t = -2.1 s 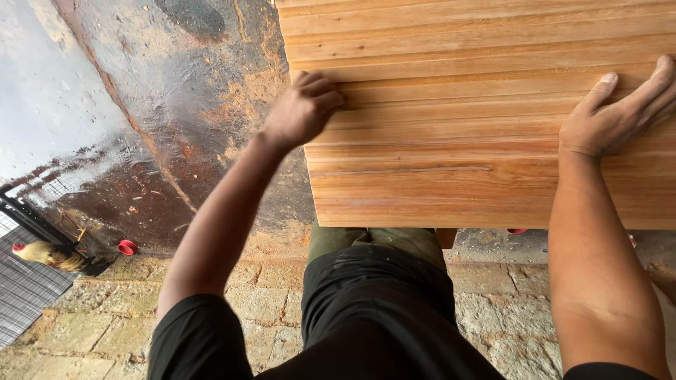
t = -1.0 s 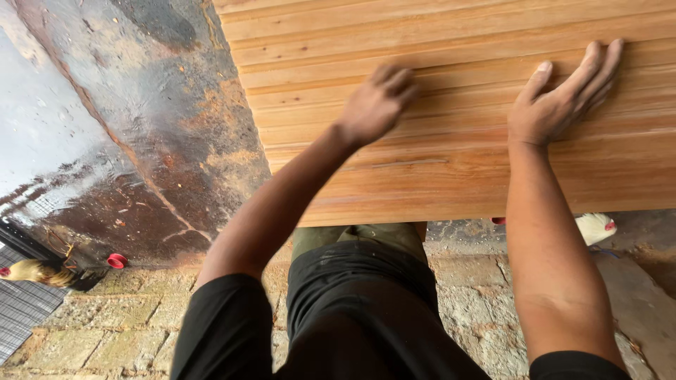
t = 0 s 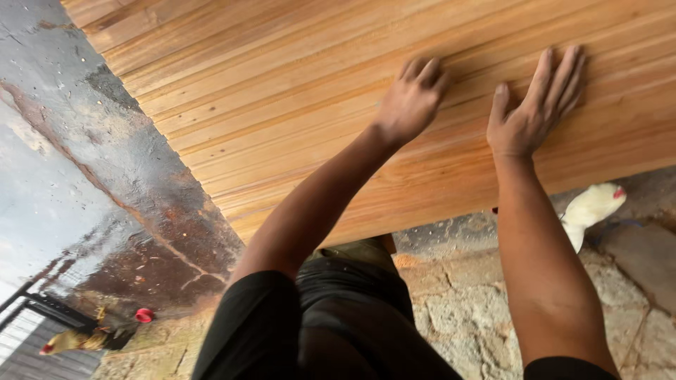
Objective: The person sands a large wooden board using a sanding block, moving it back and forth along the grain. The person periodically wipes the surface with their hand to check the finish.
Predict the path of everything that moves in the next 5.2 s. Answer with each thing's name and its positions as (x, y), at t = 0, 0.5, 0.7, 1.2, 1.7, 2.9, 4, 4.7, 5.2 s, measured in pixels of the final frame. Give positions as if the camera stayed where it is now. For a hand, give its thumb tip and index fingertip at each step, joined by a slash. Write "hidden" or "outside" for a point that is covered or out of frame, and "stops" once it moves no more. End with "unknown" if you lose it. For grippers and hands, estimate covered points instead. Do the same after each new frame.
folded gray sandpaper: hidden (392, 99) (402, 97) (425, 90) hidden (346, 112) (247, 266) (338, 274) (453, 275)
left hand: (432, 89)/(445, 69) (448, 84)/(461, 65) (410, 93)/(422, 78) (485, 84)/(497, 54) (315, 130)/(324, 121) (400, 112)/(399, 106) (238, 240)/(238, 241) (328, 262)/(329, 262) (445, 271)/(441, 270)
right hand: (505, 83)/(554, 47) (496, 83)/(549, 49) (496, 82)/(548, 51) (496, 83)/(544, 50) (490, 85)/(537, 54) (482, 75)/(526, 45) (243, 289)/(229, 254) (341, 277)/(341, 257) (464, 272)/(461, 262)

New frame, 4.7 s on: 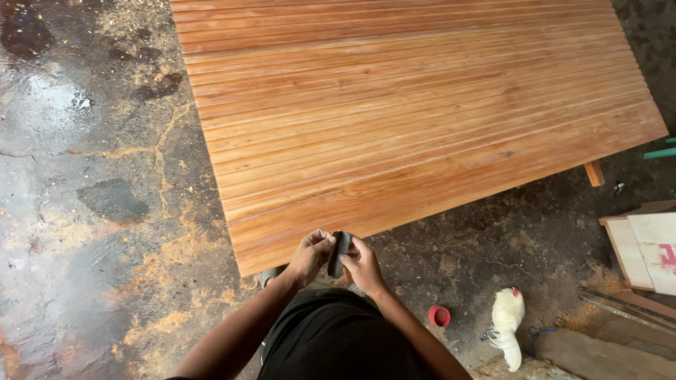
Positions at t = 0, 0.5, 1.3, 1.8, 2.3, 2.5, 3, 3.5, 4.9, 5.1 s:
folded gray sandpaper: (338, 253) (423, 273) (438, 227) (455, 180) (427, 144) (420, 129) (407, 133) (407, 135) (318, 151) (339, 145)
left hand: (331, 238)/(331, 240) (416, 266)/(412, 264) (441, 219)/(432, 228) (445, 175)/(437, 176) (396, 169)/(384, 168) (355, 169)/(345, 168) (316, 181)/(293, 179) (319, 182)/(297, 184) (327, 171)/(302, 172) (328, 170)/(304, 171)
right hand: (340, 256)/(340, 238) (429, 269)/(425, 264) (449, 235)/(447, 229) (458, 177)/(453, 177) (431, 142)/(430, 142) (423, 129)/(422, 127) (409, 131)/(408, 129) (409, 133)/(408, 132) (321, 148)/(318, 148) (337, 143)/(337, 142)

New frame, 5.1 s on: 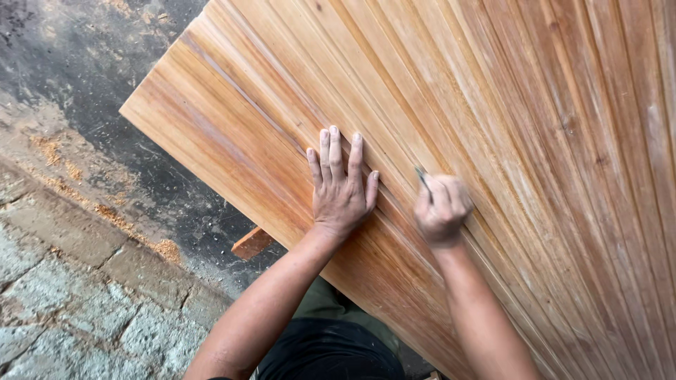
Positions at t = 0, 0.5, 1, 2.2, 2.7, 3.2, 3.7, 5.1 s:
folded gray sandpaper: (424, 180) (405, 156) (378, 122) (370, 105) (390, 124) (345, 54) (326, 25) (311, 8)
left hand: (375, 172)/(355, 135) (337, 127)/(321, 82) (338, 120)/(325, 78) (285, 59)/(237, 11) (285, 58)/(239, 8) (284, 57)/(238, 7) (288, 54)/(240, 1) (286, 55)/(240, 1)
right hand: (428, 176)/(428, 175) (406, 166)/(406, 151) (385, 135)/(381, 119) (382, 124)/(378, 110) (401, 139)/(403, 136) (356, 66)/(357, 70) (338, 30)/(337, 35) (319, 12)/(313, 9)

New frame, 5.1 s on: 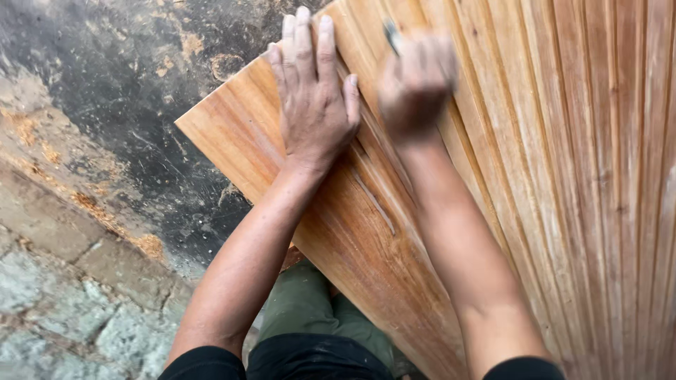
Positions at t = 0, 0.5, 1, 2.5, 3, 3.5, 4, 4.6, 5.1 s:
folded gray sandpaper: (393, 38) (459, 196) (413, 107) (444, 142) (445, 144) (457, 170) (408, 60) (409, 34) (409, 11)
left hand: (351, 77)/(321, 20) (339, 84)/(310, 32) (326, 76)/(300, 21) (327, 77)/(297, 18) (331, 74)/(296, 22) (338, 79)/(301, 27) (345, 80)/(306, 25) (355, 84)/(314, 27) (362, 88)/(322, 33)
right hand: (399, 43)/(396, 39) (465, 189)/(462, 193) (417, 108)/(419, 110) (451, 144)/(452, 148) (452, 154)/(453, 155) (461, 175)/(461, 171) (414, 74)/(414, 72) outside (418, 19)/(420, 16)

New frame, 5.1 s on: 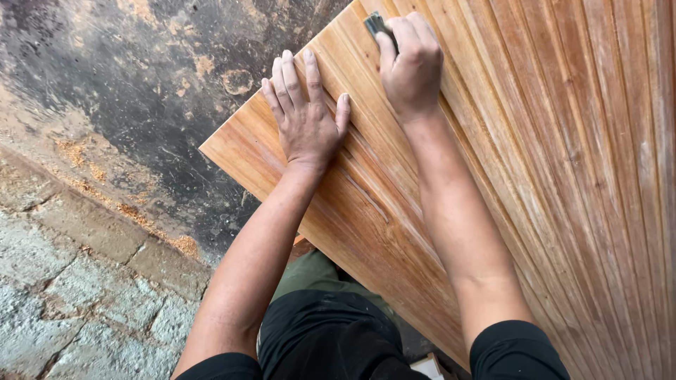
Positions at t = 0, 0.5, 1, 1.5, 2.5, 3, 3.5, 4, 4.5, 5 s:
folded gray sandpaper: (378, 27) (376, 30) (386, 48) (431, 130) (456, 182) (455, 171) (459, 178) (421, 121) (360, 30) (353, 16)
left hand: (347, 95)/(306, 54) (348, 95)/(307, 53) (348, 97)/(308, 55) (346, 98)/(304, 57) (333, 97)/(294, 56) (325, 92)/(286, 53) (329, 94)/(290, 54) (339, 93)/(297, 52) (348, 96)/(308, 53) (352, 98)/(313, 55)
right hand: (387, 33)/(387, 31) (381, 34)/(381, 29) (386, 44)/(384, 39) (436, 127)/(434, 128) (455, 177)/(456, 179) (454, 162)/(454, 166) (457, 168)/(457, 171) unknown

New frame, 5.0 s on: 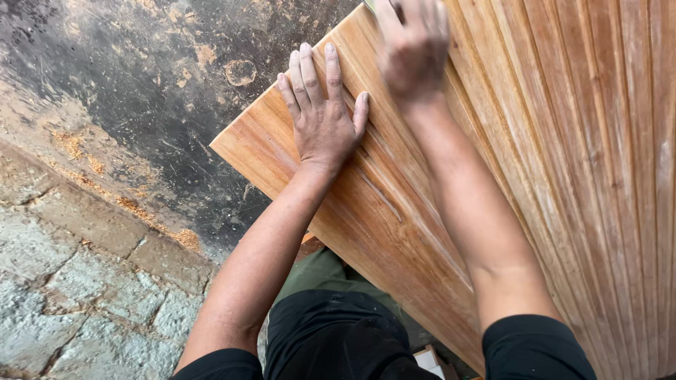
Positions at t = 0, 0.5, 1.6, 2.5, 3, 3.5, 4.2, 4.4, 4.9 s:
folded gray sandpaper: (371, 5) (375, 7) outside (381, 4) outside (393, 18) (393, 24) (385, 3) outside
right hand: (399, 30)/outside (400, 33)/(391, 4) (392, 17)/outside (406, 39)/(394, 7) (407, 25)/outside (409, 39)/(402, 14) (409, 41)/(402, 20) (404, 22)/outside outside

